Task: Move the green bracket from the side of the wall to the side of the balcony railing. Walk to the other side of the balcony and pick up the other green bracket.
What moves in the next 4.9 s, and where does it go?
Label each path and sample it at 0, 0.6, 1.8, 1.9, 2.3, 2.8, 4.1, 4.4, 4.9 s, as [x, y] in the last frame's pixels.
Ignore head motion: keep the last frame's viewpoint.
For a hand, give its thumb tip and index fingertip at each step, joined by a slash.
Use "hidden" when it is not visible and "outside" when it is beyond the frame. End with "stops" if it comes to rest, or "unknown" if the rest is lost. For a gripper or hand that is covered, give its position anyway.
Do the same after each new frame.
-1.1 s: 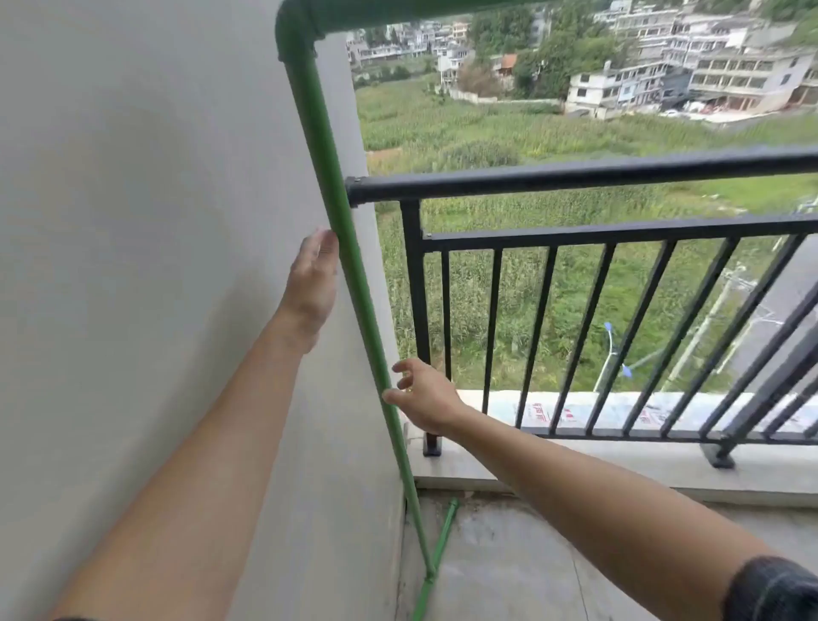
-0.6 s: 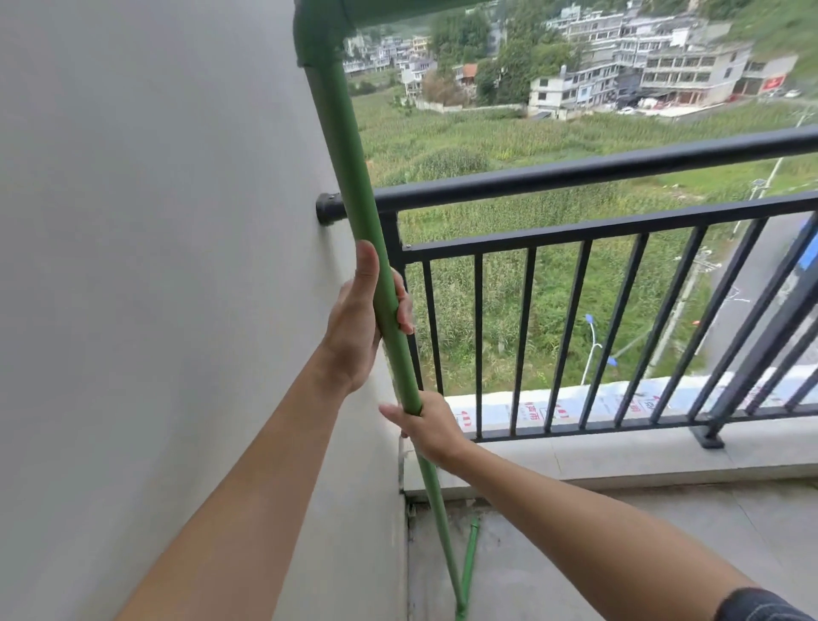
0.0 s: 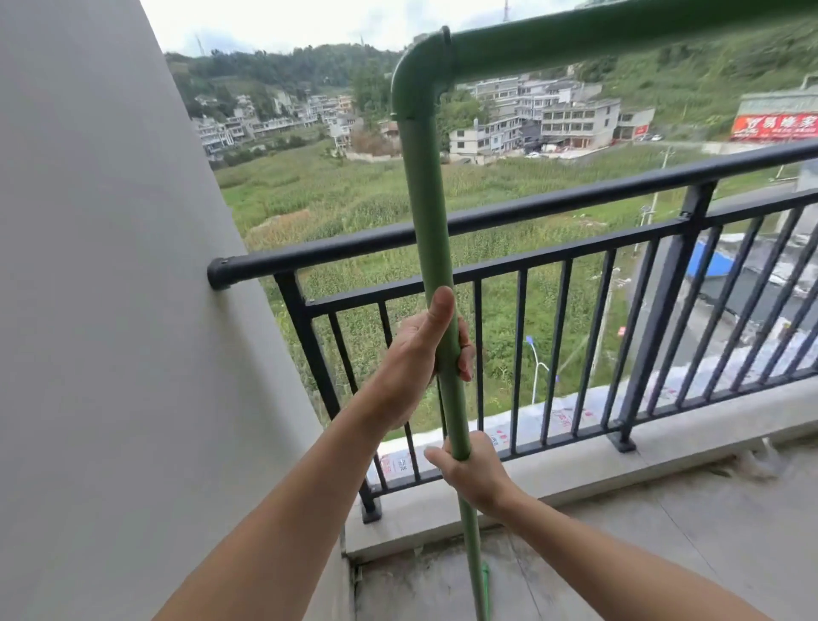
green pipe bracket with T-foot: [449, 365] [757, 353] outside outside outside outside outside hidden hidden
left hand: [458, 302]/[473, 348] outside outside outside outside outside outside outside outside
right hand: [429, 452]/[456, 468] [676, 419]/[705, 451] outside outside outside outside outside outside unknown

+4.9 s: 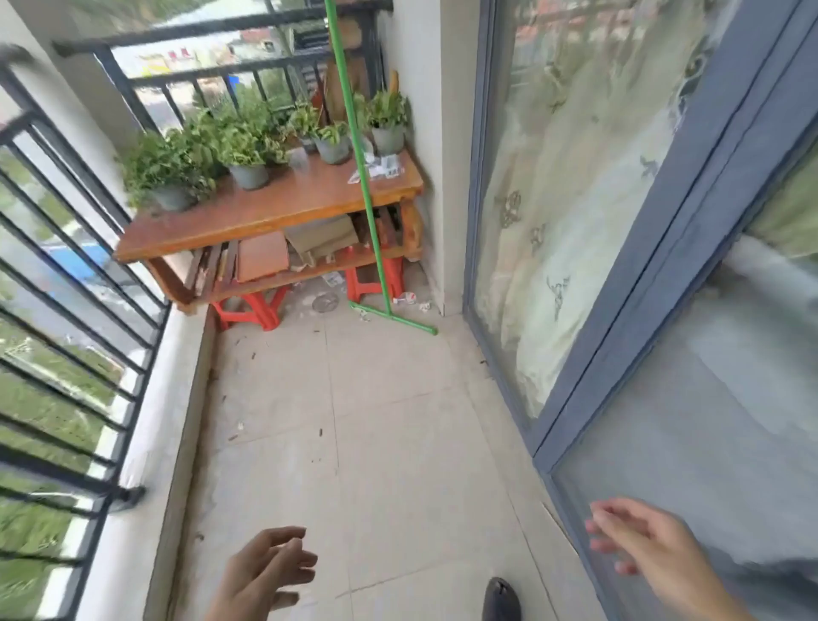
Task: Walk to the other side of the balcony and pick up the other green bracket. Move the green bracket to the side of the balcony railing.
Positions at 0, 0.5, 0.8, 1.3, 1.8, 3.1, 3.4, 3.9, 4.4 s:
green pipe bracket with T-foot: [357, 141] [357, 141] [357, 141] [357, 141] [357, 141] [146, 198] [103, 222] [68, 218] [75, 217]
left hand: [299, 543]/[311, 541] [314, 344]/[319, 346] [319, 231]/[322, 236] [334, 149]/[334, 155] [344, 31]/[337, 30] [153, 42]/[157, 46] [114, 58]/[115, 68] [60, 62]/[60, 70] [64, 62]/[65, 73]
right hand: [594, 519]/[587, 519] [493, 297]/[489, 299] [466, 229]/[462, 228] [442, 175]/[440, 176] [365, 119]/[365, 120] [197, 144]/[201, 142] [167, 156]/[168, 154] [119, 161]/[119, 163] [120, 158]/[123, 162]

